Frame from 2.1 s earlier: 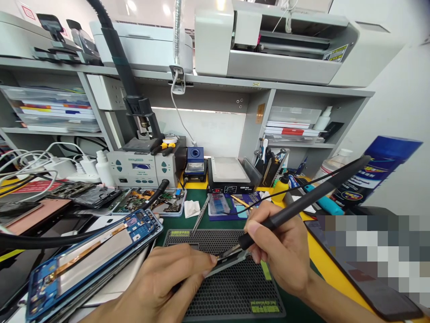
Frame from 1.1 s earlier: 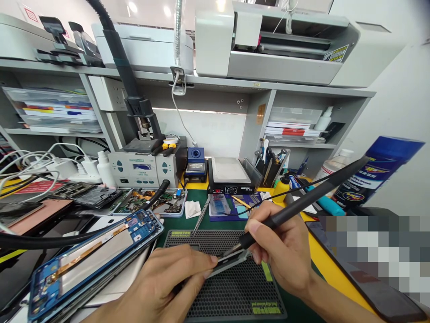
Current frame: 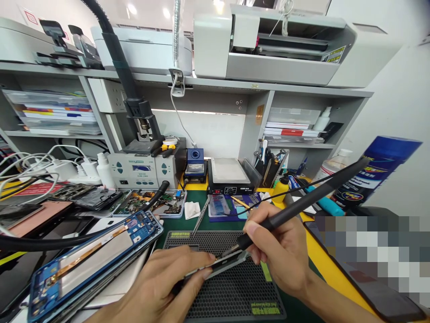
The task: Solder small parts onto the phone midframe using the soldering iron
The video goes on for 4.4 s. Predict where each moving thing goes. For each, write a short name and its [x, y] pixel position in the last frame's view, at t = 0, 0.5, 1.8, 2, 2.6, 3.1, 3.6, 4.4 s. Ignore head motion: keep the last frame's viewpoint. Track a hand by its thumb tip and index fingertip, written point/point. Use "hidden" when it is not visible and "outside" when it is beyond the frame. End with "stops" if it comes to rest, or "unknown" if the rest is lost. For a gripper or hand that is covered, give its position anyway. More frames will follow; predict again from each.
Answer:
black soldering iron: [296, 208] [295, 209] [296, 208] [295, 208] [299, 204] [289, 194] [263, 229] [263, 239]
metal tweezers: [200, 216] [200, 216] [200, 216] [200, 216] [200, 216] [200, 216] [200, 216] [200, 203]
left hand: [203, 268]/[213, 260] [198, 274]/[207, 253] [196, 270]/[210, 274] [195, 269]/[210, 275] [196, 261]/[203, 253] [200, 264]/[206, 253] [199, 267]/[207, 251] [204, 217]/[199, 207]
right hand: [246, 218]/[252, 237] [246, 219]/[251, 238] [246, 219]/[252, 238] [245, 219]/[251, 238] [246, 189]/[239, 192] [256, 185]/[240, 190] [231, 210]/[219, 210] [235, 217]/[222, 224]

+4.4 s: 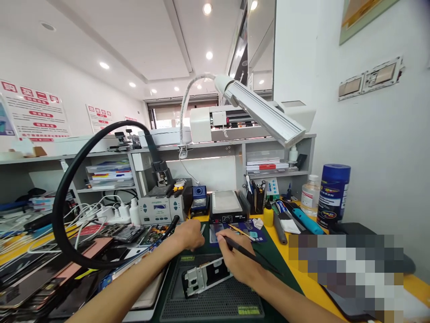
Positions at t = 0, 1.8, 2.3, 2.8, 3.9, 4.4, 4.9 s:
black soldering iron: [242, 250] [168, 180] [159, 157] [159, 151] [204, 183] [200, 192] [199, 191]
metal tweezers: [202, 231] [196, 243] stops
right hand: [221, 235]/[214, 242] [154, 172]/[146, 175] [142, 146]/[137, 152] [131, 146]/[137, 150] [195, 190]/[198, 187] [190, 201]/[194, 198] [225, 219]/[228, 216]

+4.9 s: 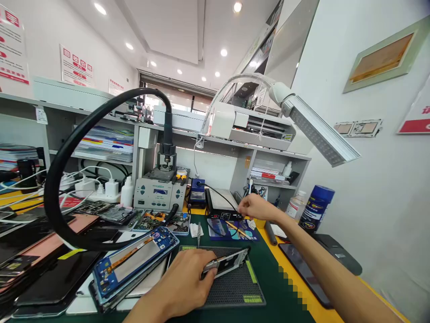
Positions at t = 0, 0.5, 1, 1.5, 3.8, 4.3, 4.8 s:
gold-handled precision knife: [236, 229] [239, 229] [263, 208] [260, 214] [248, 216] [251, 214] [255, 216]
left hand: [214, 269]/[209, 280] [216, 268]/[212, 281] [220, 265]/[216, 282] [222, 268]/[226, 273] unknown
right hand: [234, 215]/[234, 214] [238, 235]/[238, 230] [252, 222]/[252, 221] [238, 226]/[241, 231] [235, 221]/[234, 237] [237, 219]/[236, 234] [239, 229]/[241, 241]

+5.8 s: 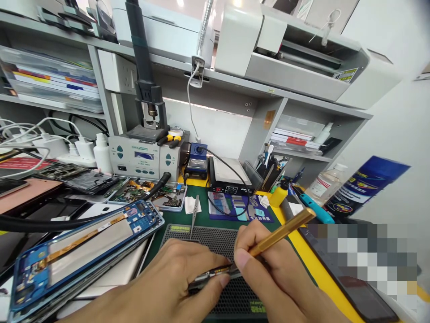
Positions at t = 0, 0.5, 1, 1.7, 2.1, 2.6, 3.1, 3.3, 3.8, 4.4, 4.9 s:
gold-handled precision knife: [270, 240] [270, 240] [270, 241] [275, 246] [271, 248] stops
left hand: [219, 279]/[231, 283] [219, 279]/[222, 295] [219, 279]/[220, 296] [218, 278]/[216, 297] [217, 277]/[212, 297] [216, 278]/[208, 298] [217, 278]/[211, 299] [218, 280]/[211, 298] stops
right hand: [237, 249]/[244, 270] [237, 249]/[244, 270] [236, 251]/[246, 274] [237, 253]/[242, 277] [222, 267]/[233, 278] [224, 270]/[235, 279] [231, 260]/[238, 278] stops

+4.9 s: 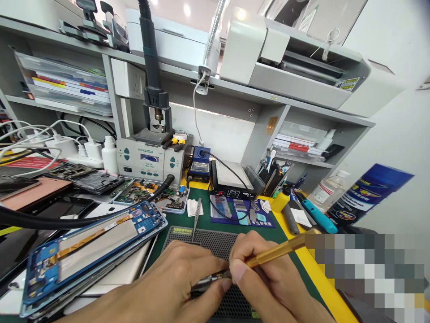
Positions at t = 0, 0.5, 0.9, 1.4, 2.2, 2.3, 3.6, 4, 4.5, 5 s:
gold-handled precision knife: [271, 254] [270, 254] [269, 255] [274, 233] [263, 243] [263, 243] [263, 242] [263, 245] [261, 241] [269, 235]
left hand: [218, 277]/[215, 300] [218, 280]/[215, 301] [219, 279]/[214, 300] [234, 288]/[234, 283] [221, 283]/[227, 296] [221, 282]/[227, 295] [221, 283]/[222, 297] [221, 282]/[222, 299] [221, 282]/[222, 299] [222, 279]/[220, 296]
right hand: [233, 265]/[237, 280] [233, 264]/[238, 280] [234, 264]/[239, 283] [243, 244]/[251, 265] [232, 257]/[238, 275] [233, 257]/[238, 274] [232, 257]/[238, 274] [229, 259]/[235, 276] [234, 257]/[237, 275] [240, 249]/[247, 270]

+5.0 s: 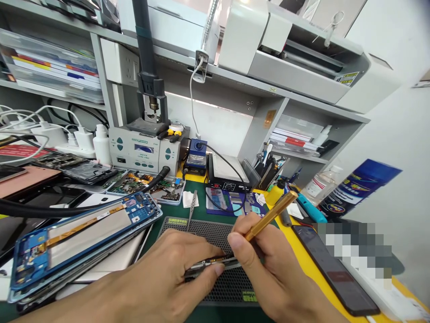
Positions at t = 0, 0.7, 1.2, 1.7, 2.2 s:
gold-handled precision knife: [263, 223] [261, 226] [268, 219] [279, 253] [278, 252]
left hand: [216, 266]/[213, 281] [215, 266]/[207, 284] [218, 258]/[211, 279] [220, 249]/[209, 276] [221, 247]/[199, 277]
right hand: [234, 237]/[240, 256] [230, 240]/[240, 256] [236, 228]/[238, 246] [238, 249]/[240, 250] [235, 246]/[235, 251]

